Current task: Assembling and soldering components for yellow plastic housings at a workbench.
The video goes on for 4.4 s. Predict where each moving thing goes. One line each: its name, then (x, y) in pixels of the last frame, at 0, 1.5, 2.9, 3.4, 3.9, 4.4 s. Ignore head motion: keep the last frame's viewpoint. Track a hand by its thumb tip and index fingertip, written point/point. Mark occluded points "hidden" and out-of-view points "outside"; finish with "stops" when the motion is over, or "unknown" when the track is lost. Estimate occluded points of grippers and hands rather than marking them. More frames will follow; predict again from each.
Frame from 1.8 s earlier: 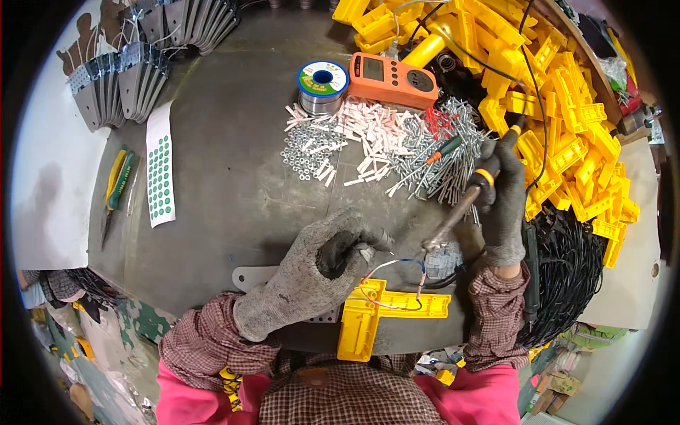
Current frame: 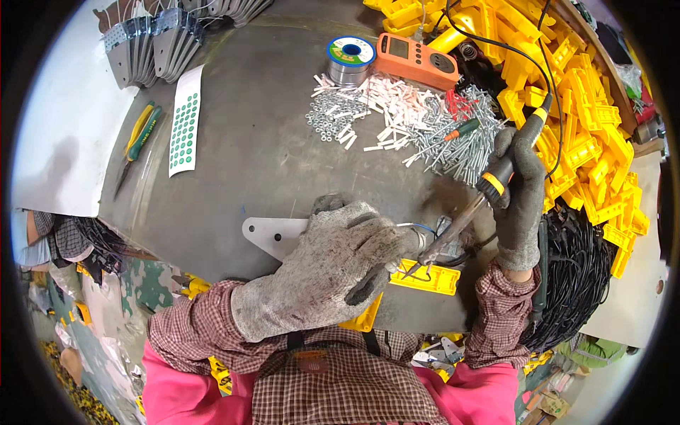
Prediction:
black and yellow soldering iron: (495, 181) (474, 70) stops
yellow housing with metal heating plate: (409, 276) (409, 276) (381, 264) (377, 263) (356, 214) (359, 214)
small green and orange screwdriver: (462, 130) (462, 130) (462, 130) (462, 130) (492, 151) (464, 222)
left hand: (380, 266)/(410, 244) (457, 241)/(457, 224) (360, 273)/(390, 253) (361, 274)/(382, 251) (352, 268)/(360, 236) (359, 278)/(367, 249)
right hand: (521, 139)/(495, 147) (483, 174)/(475, 152) (418, 218)/(420, 219) (420, 214)/(418, 211) (509, 170)/(507, 148) (405, 230)/(417, 215)

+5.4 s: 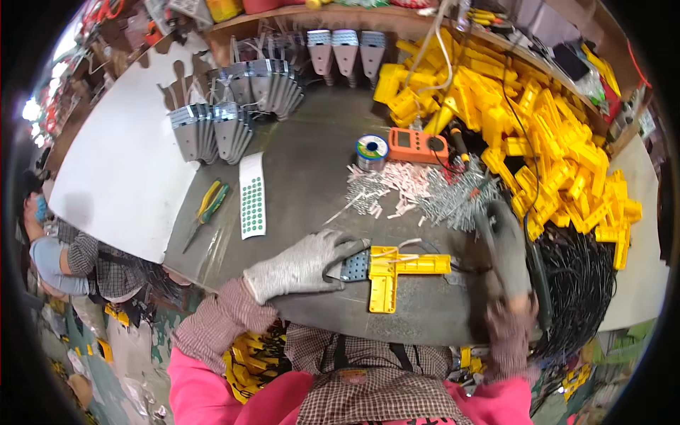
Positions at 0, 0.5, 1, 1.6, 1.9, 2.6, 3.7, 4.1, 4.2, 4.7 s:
yellow housing with metal heating plate: (381, 265) (401, 258) (393, 262) (395, 259) (392, 263) (391, 259) (395, 263) (389, 266) (392, 266) (375, 267)
yellow plastic housing cover: hidden hidden hidden hidden hidden hidden hidden (602, 273) (560, 276) (402, 274)
black power cord: (470, 269) (470, 269) (487, 272) (495, 253) (492, 252) (495, 254) stops
left hand: (348, 278)/(371, 230) (359, 269)/(390, 232) (388, 305)/(393, 285) (382, 291)/(393, 277) (381, 301)/(400, 288) (383, 313)/(396, 286) (400, 325)/(398, 291) (396, 328)/(394, 295) (393, 327)/(394, 294) (387, 331)/(396, 303)
right hand: (468, 227)/(472, 224) (283, 382)/(277, 383) (488, 278)/(488, 264) (460, 281)/(456, 265) (432, 285)/(425, 266) (416, 281)/(392, 262) (574, 203)/(563, 185) (590, 235)/(591, 224) (537, 260)/(534, 257) (420, 278)/(423, 252)

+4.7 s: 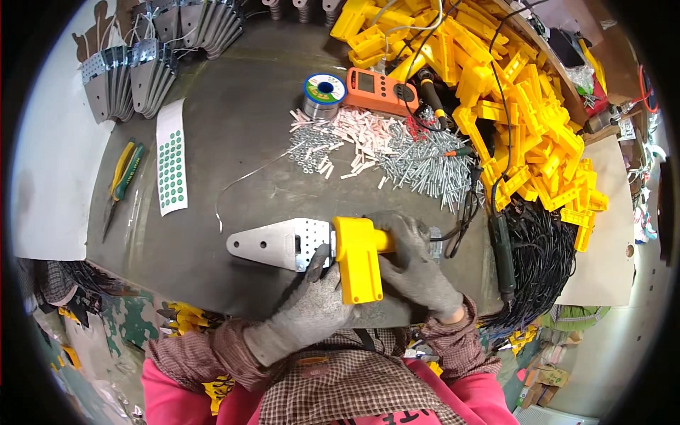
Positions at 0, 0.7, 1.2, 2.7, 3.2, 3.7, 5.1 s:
left hand: (344, 312)/(350, 280) (408, 272)/(426, 218) (381, 145)/(386, 137) (354, 255)/(370, 230) (325, 316)/(358, 290) (326, 322)/(356, 303) (400, 147)/(403, 136)
right hand: (380, 254)/(382, 221) (388, 230)/(392, 224) (403, 155)/(410, 148) (386, 297)/(387, 288) (373, 317)/(368, 306) (366, 316)/(361, 307) (411, 150)/(415, 144)

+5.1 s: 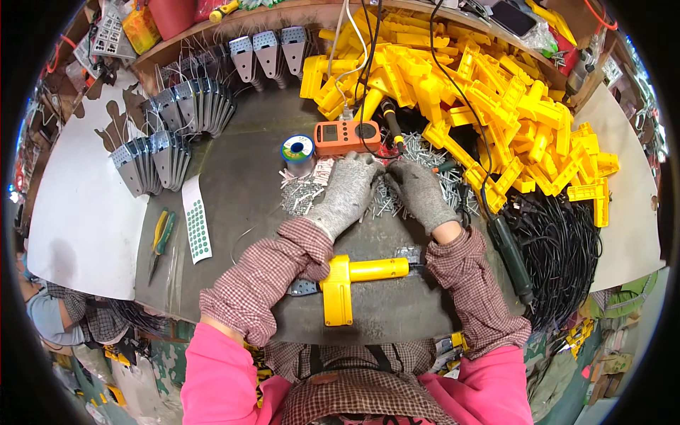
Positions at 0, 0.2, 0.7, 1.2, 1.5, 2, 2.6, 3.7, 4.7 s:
yellow housing with metal heating plate: (307, 286) (307, 286) (307, 286) (307, 286) (319, 288) (315, 288) (307, 284) (305, 283) (313, 299)
yellow plastic housing cover: (342, 278) (342, 278) (342, 278) (342, 278) (340, 288) (341, 282) (339, 280) (337, 283) (328, 298)
left hand: (374, 180)/(376, 169) (367, 182)/(372, 173) (340, 232)/(348, 220) (336, 232)/(350, 215) (395, 247)/(400, 238) (376, 237)/(381, 226) (332, 256)/(334, 252) (358, 252)/(369, 235) (345, 274)/(361, 258)
right hand: (388, 179)/(392, 173) (390, 175)/(392, 169) (391, 182)/(390, 174) (405, 278)/(410, 269) (397, 283)/(399, 274) (393, 286)/(394, 278) (392, 280)/(389, 256) (374, 293)/(369, 279) (365, 302)/(353, 287)

